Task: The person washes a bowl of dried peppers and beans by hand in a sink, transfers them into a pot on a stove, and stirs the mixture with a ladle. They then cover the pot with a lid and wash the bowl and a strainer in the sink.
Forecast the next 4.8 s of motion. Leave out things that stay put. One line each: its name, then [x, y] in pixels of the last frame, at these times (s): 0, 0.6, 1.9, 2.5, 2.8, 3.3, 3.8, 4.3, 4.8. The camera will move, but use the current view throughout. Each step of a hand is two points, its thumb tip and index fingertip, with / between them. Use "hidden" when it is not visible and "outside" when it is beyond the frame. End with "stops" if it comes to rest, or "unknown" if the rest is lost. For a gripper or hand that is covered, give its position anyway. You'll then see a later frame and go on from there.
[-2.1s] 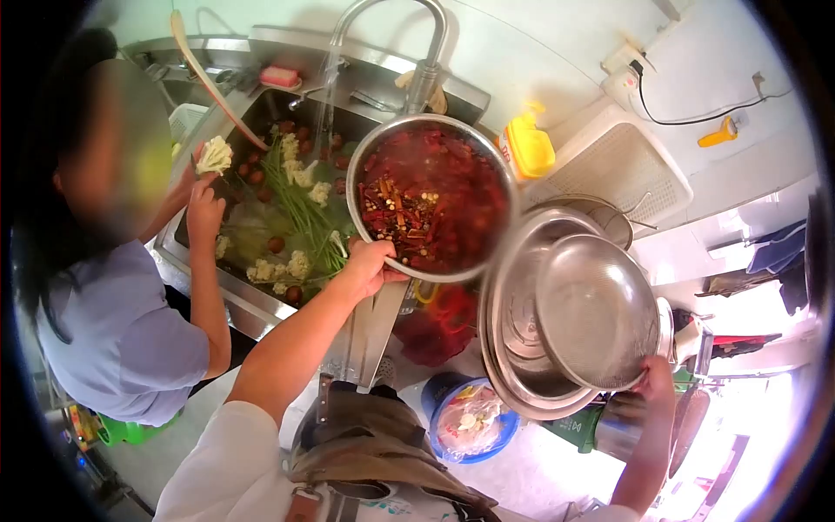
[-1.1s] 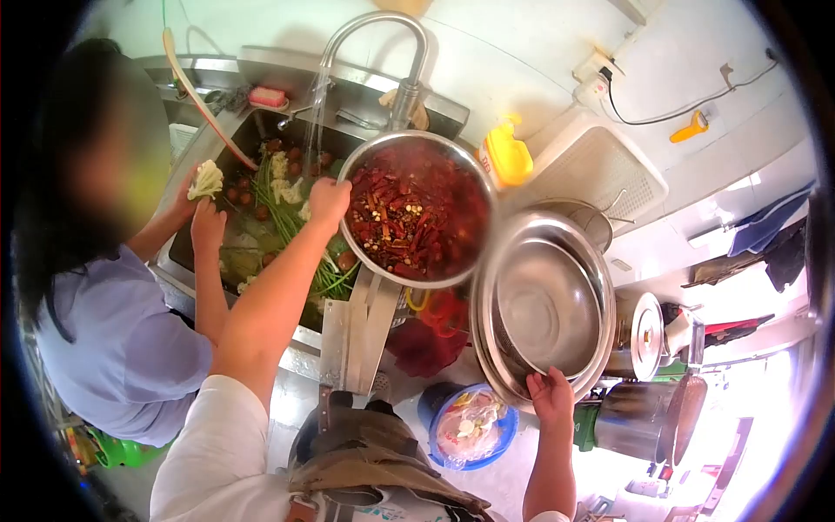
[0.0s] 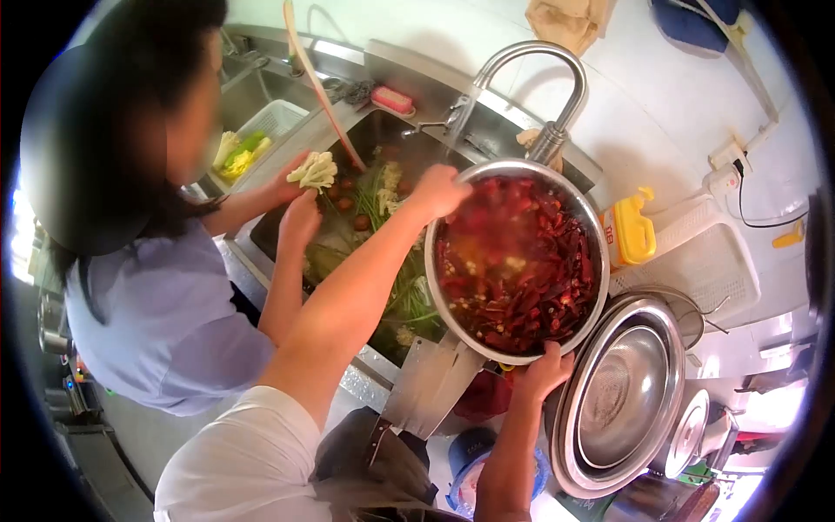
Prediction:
large steel bowl: [517, 260] [478, 365] [105, 451] [60, 323] [75, 253] [95, 172] [128, 122] [135, 104] [143, 108]
dried red peppers and beans: [515, 265] [476, 374] [97, 460] [51, 327] [66, 255] [88, 170] [123, 118] [131, 102] [140, 104]
left hand: [469, 189]/[460, 195] [333, 320]/[335, 316] [93, 448]/[96, 448] [56, 346]/[59, 345] [63, 276]/[65, 276] [81, 198]/[83, 200] [112, 140]/[113, 144] [117, 120]/[120, 124] [120, 119]/[123, 123]
right hand: [551, 342]/[557, 333] [565, 451]/[571, 429] [142, 464]/[142, 460] [78, 310]/[77, 306] [96, 241]/[96, 237] [115, 160]/[116, 161] [147, 109]/[149, 113] [153, 94]/[156, 98] [153, 95]/[154, 102]

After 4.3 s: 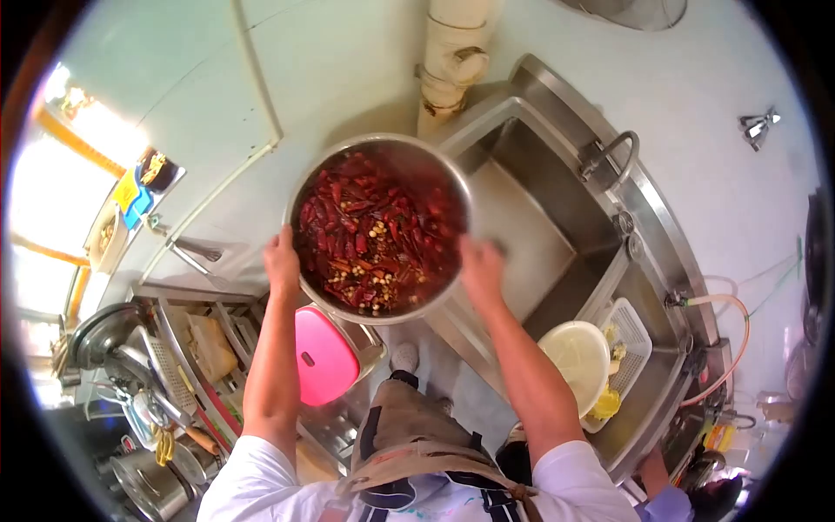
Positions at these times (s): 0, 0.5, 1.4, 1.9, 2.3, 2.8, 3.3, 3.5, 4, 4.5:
shallow steel strainer: outside outside outside outside outside outside outside [695, 499] [694, 513] outside
left hand: [284, 226]/[295, 235] [293, 222]/[299, 223] [418, 375]/[411, 379] [566, 500]/[563, 496] [512, 486]/[509, 485] [567, 494]/[569, 488] [600, 511]/[599, 507] [600, 518]/[599, 515] outside outside
right hand: [467, 239]/[467, 251] [493, 278]/[482, 288] [573, 506]/[565, 505] outside outside outside [686, 493]/[689, 490] [682, 492]/[683, 489] [703, 511]/[700, 511] outside

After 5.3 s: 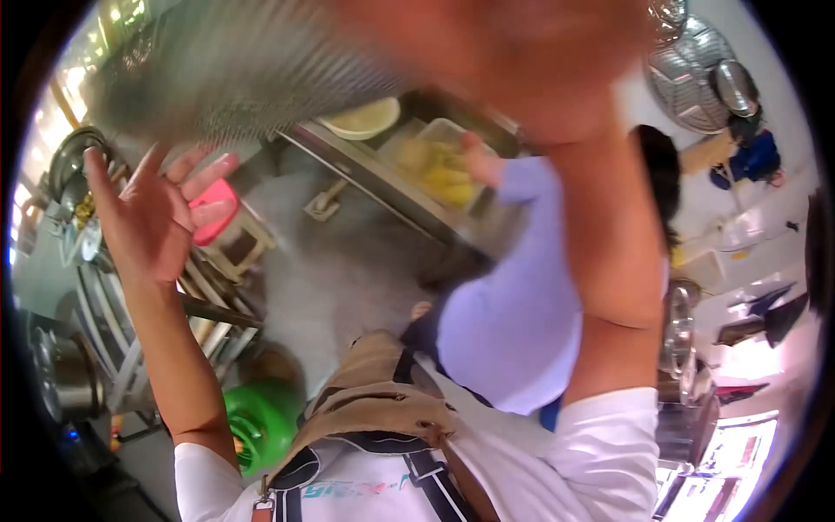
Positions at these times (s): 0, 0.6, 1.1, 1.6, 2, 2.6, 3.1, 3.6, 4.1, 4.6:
shallow steel strainer: [241, 72] [275, 68] [334, 30] [339, 87] [329, 104] [298, 59] stops
dried red peppers and beans: [248, 62] [248, 62] [248, 62] [248, 62] [248, 62] [244, 81] [249, 85] [247, 77] [251, 92] [249, 83]
cream plastic bowl: [361, 119] [366, 96] [394, 125] [507, 133] stops
left hand: [107, 152]/[189, 122] [212, 94]/[225, 91] [304, 47]/[313, 48] [320, 100]/[321, 102] [307, 78]/[308, 84] [210, 66]/[208, 73] [234, 77]/[236, 62] [236, 57]/[241, 52] [237, 73]/[241, 63] [237, 56]/[239, 47]
right hand: [327, 119]/[337, 54] [361, 76]/[374, 81] [403, 132]/[400, 137] [399, 88]/[401, 91] [337, 108]/[344, 112] [252, 67]/[250, 57] [257, 68]/[252, 68] [249, 53]/[253, 54] [253, 71]/[251, 68] [245, 48]/[244, 44]

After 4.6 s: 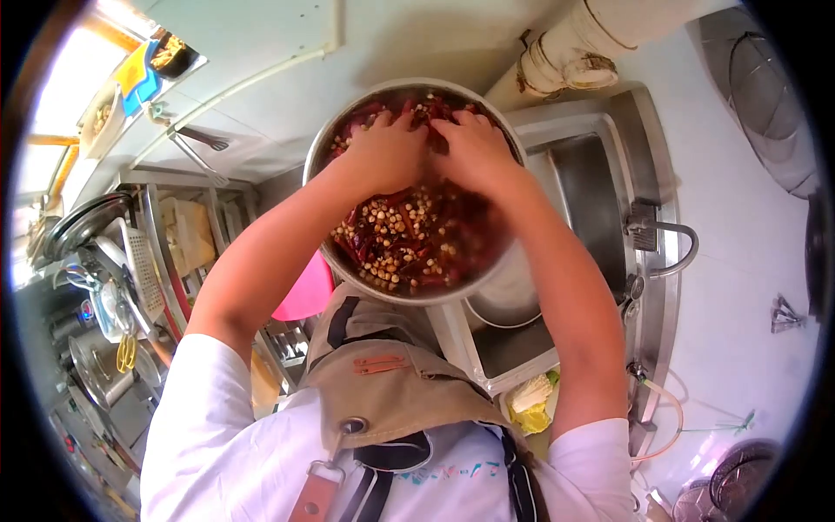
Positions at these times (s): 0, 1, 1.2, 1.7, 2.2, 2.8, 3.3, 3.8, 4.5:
large steel bowl: [416, 191] [416, 191] [416, 191] [416, 191] [416, 191] [392, 182] [385, 180] [417, 197] [510, 256]
shallow steel strainer: [509, 281] [509, 281] [509, 281] [509, 281] [509, 281] [533, 277] [591, 273] stops
dried red peppers and beans: [416, 198] [417, 192] [419, 192] [423, 197] [429, 196] [424, 194] [426, 196] [469, 212] [544, 273]
left hand: [411, 166]/[425, 123] [386, 247]/[397, 219] [392, 229]/[394, 229] [444, 196]/[443, 184] [354, 131]/[342, 113] [346, 122]/[347, 133] [354, 125]/[353, 133] [377, 129]/[380, 138] [530, 193]/[515, 201]
right hand: [439, 159]/[441, 124] [448, 239]/[445, 221] [455, 235]/[445, 228] [472, 184]/[478, 184] [532, 209]/[532, 211] [510, 297]/[501, 298] [530, 303]/[524, 301] [542, 228]/[523, 237] [584, 313]/[568, 318]

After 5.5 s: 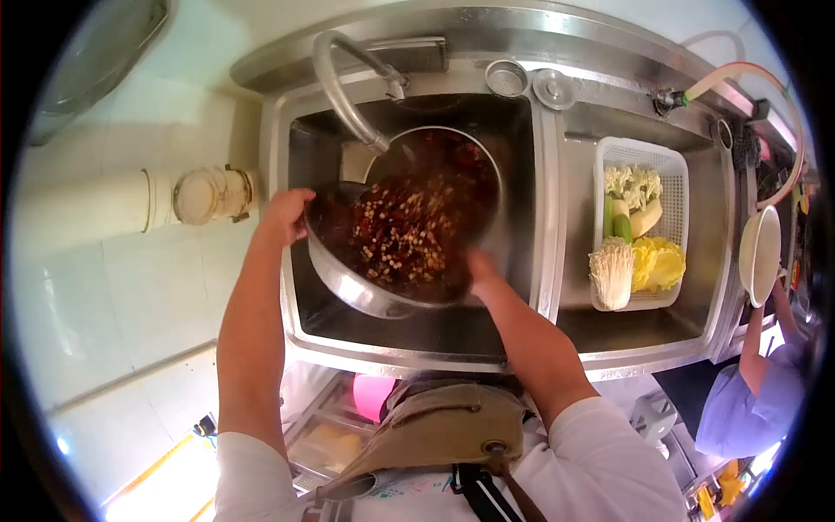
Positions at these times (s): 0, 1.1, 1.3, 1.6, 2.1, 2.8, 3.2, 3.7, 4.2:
large steel bowl: [391, 251] [369, 262] [373, 256] [356, 244] [339, 231] [299, 241] [354, 235] [371, 247] [408, 261]
dried red peppers and beans: [415, 228] [454, 184] stops
curved steel faucet: [333, 72] [333, 72] [333, 72] [333, 72] [333, 72] [340, 90] [337, 78] stops
left hand: [312, 191]/[314, 199] [291, 265]/[291, 248] [300, 281]/[299, 269] [300, 283]/[295, 273] [302, 272]/[299, 268] [258, 290]/[255, 286] [300, 275]/[299, 268] [309, 284]/[305, 273] [327, 241]/[327, 241]
right hand: [468, 247]/[457, 250] [444, 247]/[443, 240] [339, 285]/[329, 248] [395, 254]/[395, 222] [395, 249]/[387, 238] [399, 146]/[402, 125] [387, 139]/[382, 129] [448, 220]/[449, 217] [500, 285]/[502, 280]

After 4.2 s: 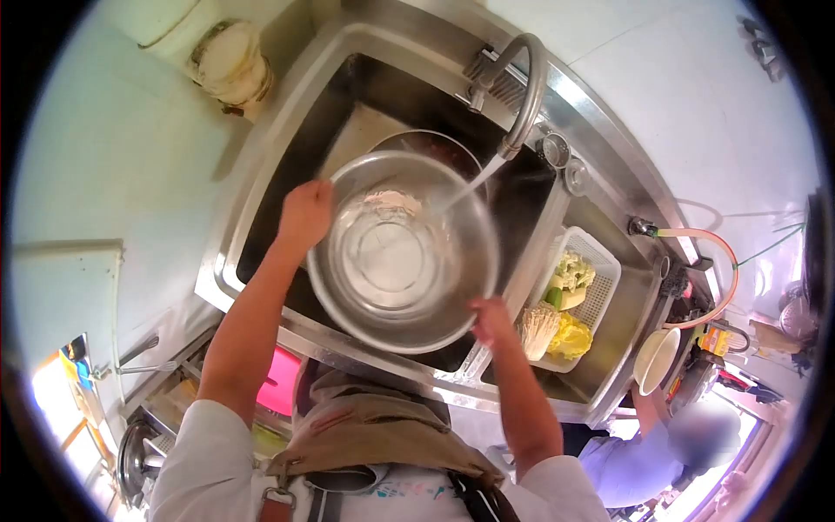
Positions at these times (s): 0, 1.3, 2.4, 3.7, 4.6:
large steel bowl: [403, 252] [488, 291] [516, 332] [537, 371] [208, 285]
left hand: [331, 192]/[325, 192] [402, 290]/[406, 282] [471, 246]/[462, 236] [359, 281]/[355, 281] [183, 355]/[182, 340]
right hand: [472, 307]/[471, 303] [589, 272]/[591, 246] [513, 398]/[512, 387] [521, 435]/[523, 425] [279, 324]/[282, 323]

